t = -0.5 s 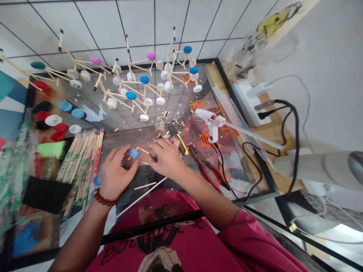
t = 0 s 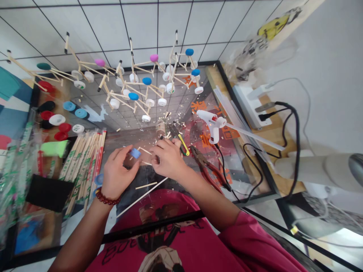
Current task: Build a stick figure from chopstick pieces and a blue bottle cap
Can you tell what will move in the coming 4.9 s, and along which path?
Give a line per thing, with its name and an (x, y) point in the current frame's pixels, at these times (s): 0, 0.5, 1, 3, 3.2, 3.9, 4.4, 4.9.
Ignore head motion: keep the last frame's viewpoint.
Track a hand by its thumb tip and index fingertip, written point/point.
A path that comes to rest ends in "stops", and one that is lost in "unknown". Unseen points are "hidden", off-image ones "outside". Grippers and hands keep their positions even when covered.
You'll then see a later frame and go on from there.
short chopstick piece: hidden hidden hidden (167, 158) (167, 158) (144, 180) (136, 193) (139, 185)
short chopstick piece: (147, 163) (147, 163) (147, 163) (147, 163) (147, 163) (147, 163) (147, 163) (142, 184)
left hand: (137, 158)/(133, 147) (125, 157)/(115, 141) unknown
right hand: (155, 159)/(152, 157) (157, 156)/(151, 154) (157, 155)/(150, 153) (184, 171)/(180, 172) (174, 164)/(170, 165) (152, 178)/(158, 192) (157, 174)/(156, 178) (149, 186)/(147, 189)

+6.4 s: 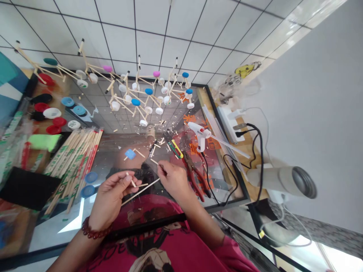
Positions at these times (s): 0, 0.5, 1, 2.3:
short chopstick piece: (132, 181) (129, 178) (130, 169) (133, 165)
left hand: (134, 176)/(130, 174) (129, 172)/(123, 170) (120, 167)/(122, 164) (121, 164)/(124, 160)
right hand: (159, 168)/(156, 170) (133, 184)/(131, 178) (136, 173)/(135, 177) (139, 173)/(142, 174)

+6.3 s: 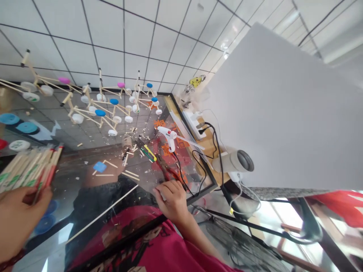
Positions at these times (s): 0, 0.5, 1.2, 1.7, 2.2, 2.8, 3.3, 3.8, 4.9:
short chopstick piece: (130, 177) (130, 177) (130, 177) (130, 177) (118, 172) (116, 173) stops
chopstick in printed plastic wrapper: hidden hidden hidden hidden hidden hidden hidden (58, 237) (91, 214)
right hand: (156, 187)/(155, 190) (183, 171)/(178, 169) (130, 195)/(128, 201) (117, 192)/(114, 193) (126, 177)/(124, 180) (130, 174)/(129, 178) (143, 179)/(142, 185) (127, 186)/(121, 181) (125, 180)/(122, 186)

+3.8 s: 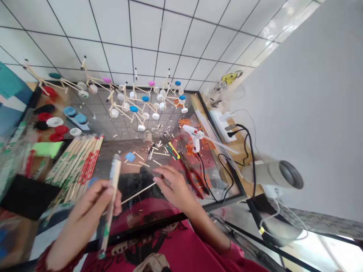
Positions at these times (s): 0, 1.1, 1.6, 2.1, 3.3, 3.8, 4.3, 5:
chopstick in printed plastic wrapper: (111, 206) (142, 193) (28, 163) (115, 191) hidden hidden (28, 181) (28, 181)
bare wooden chopstick: hidden (149, 184) (170, 192) (132, 227) (110, 230) (128, 225) (146, 219) (133, 208)
left hand: (121, 188)/(118, 197) (142, 197)/(142, 213) (9, 206)/(17, 201) (93, 214)/(101, 213) unknown
right hand: (154, 177)/(148, 172) (155, 171)/(150, 177) (197, 157)/(189, 164) (153, 172)/(148, 170) (140, 181)/(137, 195) (147, 188)/(146, 200) (184, 182)/(189, 178) (188, 186)/(191, 191)

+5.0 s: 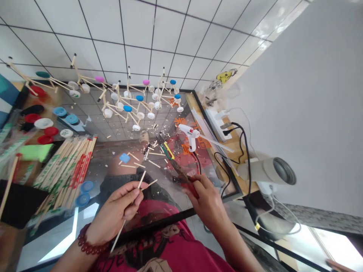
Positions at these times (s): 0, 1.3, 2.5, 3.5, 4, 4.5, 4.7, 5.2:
bare wooden chopstick: (128, 212) (130, 204) (135, 194) (138, 192) (138, 194) (139, 192) (138, 193) (137, 196)
red-handled pliers: (185, 179) (160, 194) (159, 195) (159, 195) (156, 196) (155, 195) (155, 195) (152, 197)
left hand: (145, 189)/(147, 188) (145, 185)/(145, 196) (144, 188)/(134, 210) (145, 189)/(137, 206) (145, 191)/(136, 210) (147, 191)/(142, 204) (145, 190)/(140, 206) (144, 195)/(138, 213)
right hand: (185, 186)/(188, 191) (161, 211)/(161, 206) (162, 214)/(160, 206) (159, 212)/(156, 193) (156, 217)/(153, 197) (157, 214)/(151, 191) (157, 212)/(150, 189) (160, 213)/(148, 185)

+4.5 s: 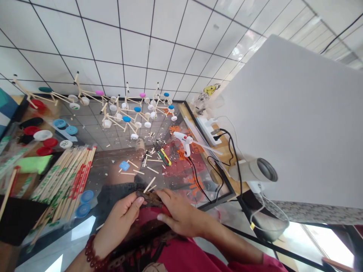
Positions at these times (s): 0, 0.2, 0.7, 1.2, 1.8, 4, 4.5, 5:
bare wooden chopstick: (140, 198) (139, 199) (138, 202) (140, 205) (138, 210) (121, 213) stops
red-handled pliers: (155, 200) (155, 201) (152, 202) (153, 202) (156, 203) hidden hidden (145, 210)
left hand: (148, 195)/(143, 210) (146, 195)/(141, 211) (145, 200)/(139, 220) (149, 199)/(140, 223) (150, 195)/(144, 214) (134, 192)/(124, 217) (132, 195)/(123, 216) (122, 208)/(120, 223)
right hand: (158, 219)/(151, 197) (157, 217)/(149, 195) (161, 218)/(147, 192) (164, 220)/(148, 201) (166, 223)/(156, 210) unknown

